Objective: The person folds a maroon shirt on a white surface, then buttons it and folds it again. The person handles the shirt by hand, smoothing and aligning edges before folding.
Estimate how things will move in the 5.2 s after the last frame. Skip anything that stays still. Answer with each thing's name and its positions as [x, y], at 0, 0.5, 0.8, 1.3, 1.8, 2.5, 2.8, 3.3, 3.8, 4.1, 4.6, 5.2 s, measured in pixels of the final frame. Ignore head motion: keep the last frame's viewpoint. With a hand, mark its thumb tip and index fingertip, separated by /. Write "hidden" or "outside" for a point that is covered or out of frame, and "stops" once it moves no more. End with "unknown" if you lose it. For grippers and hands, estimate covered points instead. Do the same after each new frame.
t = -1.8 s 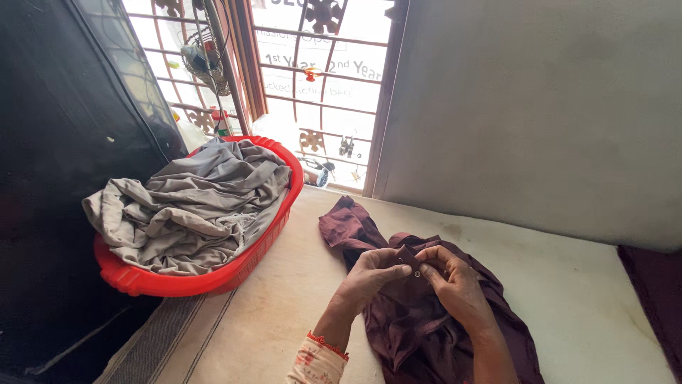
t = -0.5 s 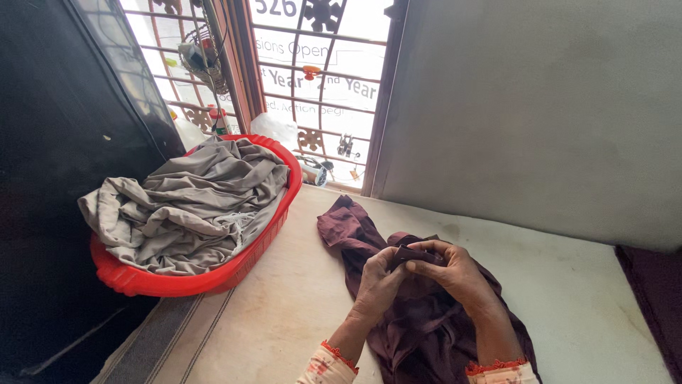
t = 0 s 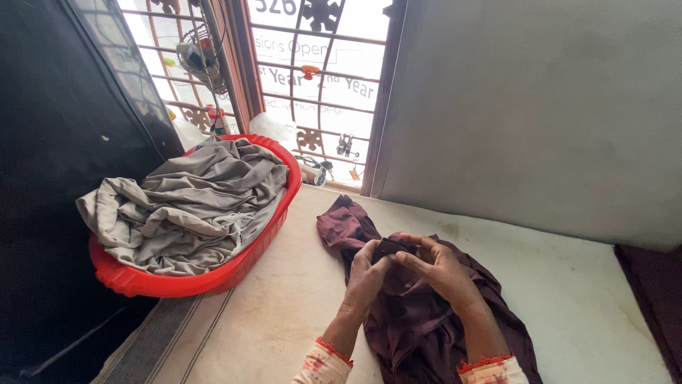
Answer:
maroon shirt: [432, 315] [421, 302] [429, 290] [416, 286] [436, 291] [443, 300] [416, 297] [421, 301] [424, 291] [417, 296] [415, 296] [409, 299]
left hand: [392, 254]/[393, 249] [337, 246]/[338, 243] [339, 259]/[341, 243] [343, 262]/[342, 243] [374, 279]/[357, 235] [402, 283]/[404, 254] [326, 233]/[320, 223] [377, 269]/[352, 219] [457, 301]/[437, 300] [400, 245]/[412, 248] [404, 242]/[419, 246] [398, 248]/[401, 239]
right hand: [401, 255]/[401, 242] [394, 263]/[386, 251] [372, 257]/[362, 245] [405, 226]/[400, 216] [383, 283]/[382, 269] [401, 277]/[403, 264] [453, 271]/[451, 259] [480, 309]/[477, 304] [457, 242]/[454, 227] [455, 260]/[446, 253] [462, 241]/[446, 245] [429, 268]/[459, 231]

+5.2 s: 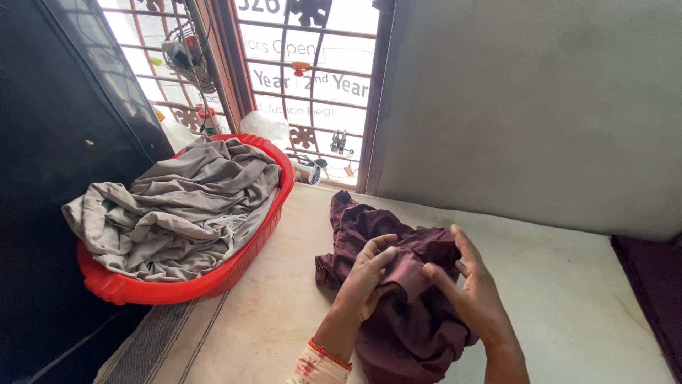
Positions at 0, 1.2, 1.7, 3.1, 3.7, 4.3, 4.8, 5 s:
left hand: [394, 248]/[397, 239] [410, 253]/[413, 253] [399, 247]/[412, 249] [408, 256]/[406, 251] [421, 259]/[420, 255] [419, 255]/[419, 252] [402, 256]/[398, 238] [376, 244]/[354, 216]
right hand: [426, 268]/[456, 229] [449, 258]/[449, 255] [428, 259]/[431, 255] [419, 256]/[417, 252] [423, 251]/[451, 225] [428, 259]/[425, 253] [441, 267]/[455, 238] [445, 258]/[457, 227]

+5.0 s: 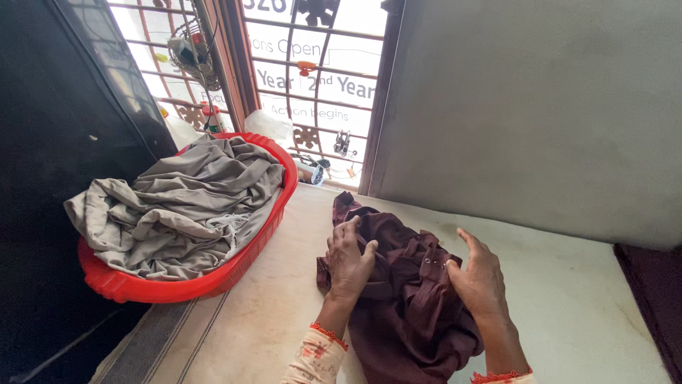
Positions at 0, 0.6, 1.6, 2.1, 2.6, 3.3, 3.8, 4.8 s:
maroon shirt: [408, 299] [403, 290] [446, 286] [430, 311] [404, 292] [419, 277] [466, 158] [413, 258]
left hand: [377, 246]/[356, 218] [394, 316]/[393, 318] [361, 222]/[360, 223] [413, 308]/[435, 251] [314, 216]/[321, 207] [328, 209]/[342, 179] [332, 75]/[355, 38] [443, 345]/[440, 315]
right hand: [447, 261]/[459, 231] [404, 277]/[420, 236] [549, 227]/[534, 227] [432, 294]/[428, 273] [457, 284]/[438, 255] [470, 198]/[470, 202] [642, 77]/[635, 55] [464, 281]/[464, 264]

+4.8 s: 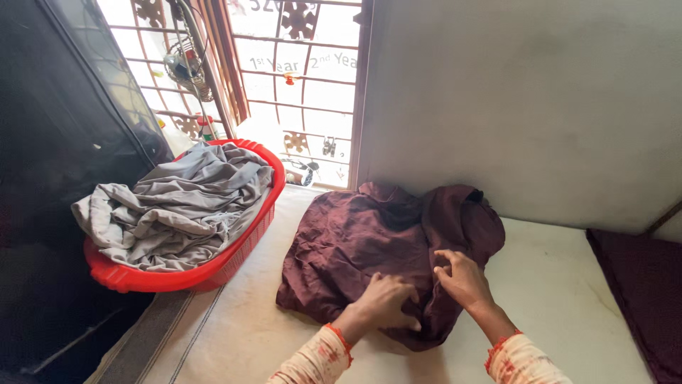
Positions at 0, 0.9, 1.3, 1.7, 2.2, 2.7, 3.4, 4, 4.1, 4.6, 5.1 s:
maroon shirt: [389, 251] [401, 252] [457, 220] [549, 216] outside [657, 320] [598, 363] [595, 345] [602, 346] [570, 329] [529, 312]
left hand: [414, 329]/[413, 302] [405, 311]/[413, 278] [383, 213]/[385, 169] [475, 173]/[478, 155] [570, 117]/[600, 91] outside outside [575, 381]/[574, 346] [541, 364]/[552, 331] [404, 316]/[407, 282] [386, 299]/[372, 294]
right hand: [437, 270]/[438, 255] [464, 193]/[462, 193] [643, 96]/[630, 99] outside outside outside outside [592, 377]/[583, 339] [555, 371]/[552, 335] [455, 346]/[448, 317] [422, 322]/[414, 293]

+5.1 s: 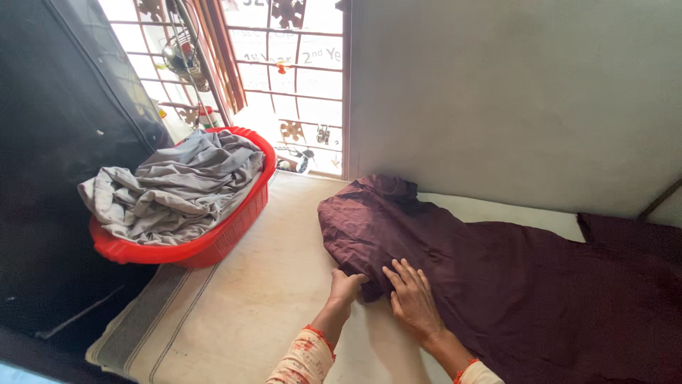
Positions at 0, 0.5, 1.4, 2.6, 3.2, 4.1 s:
maroon shirt: [496, 283] [481, 287] [461, 302] [481, 300] [476, 295] [422, 289]
left hand: [365, 275]/[353, 272] [351, 242]/[349, 242] [342, 284]/[337, 252] [326, 264]/[337, 244] [332, 248]/[321, 244] [263, 259]/[265, 264]
right hand: [392, 292]/[385, 266] [387, 284]/[380, 245] [366, 257]/[369, 266] [467, 254]/[489, 256] [347, 286]/[352, 275] [263, 323]/[261, 304]

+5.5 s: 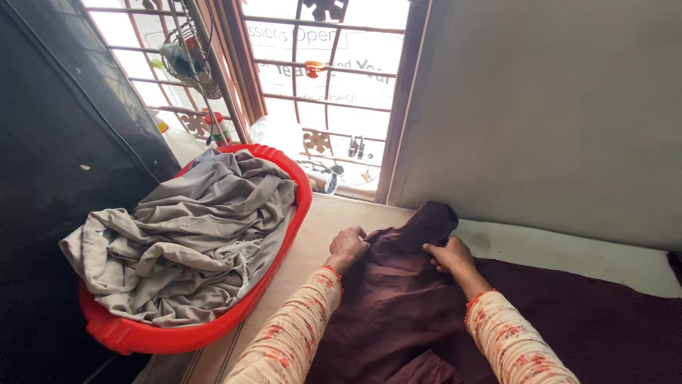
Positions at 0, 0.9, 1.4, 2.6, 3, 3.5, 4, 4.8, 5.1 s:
maroon shirt: [511, 325] [524, 343] outside outside outside [503, 377] [451, 317] [434, 316] [424, 318]
left hand: [366, 244]/[362, 235] [382, 309]/[380, 297] outside/[390, 382] outside outside [308, 300]/[305, 286] [295, 287]/[294, 282] [285, 317]/[269, 302] [273, 318]/[261, 312]
right hand: [428, 247]/[442, 241] [423, 320]/[423, 299] outside/[449, 372] outside outside [353, 321]/[348, 294] [319, 274]/[307, 260] [305, 250]/[307, 250] [304, 256]/[305, 253]

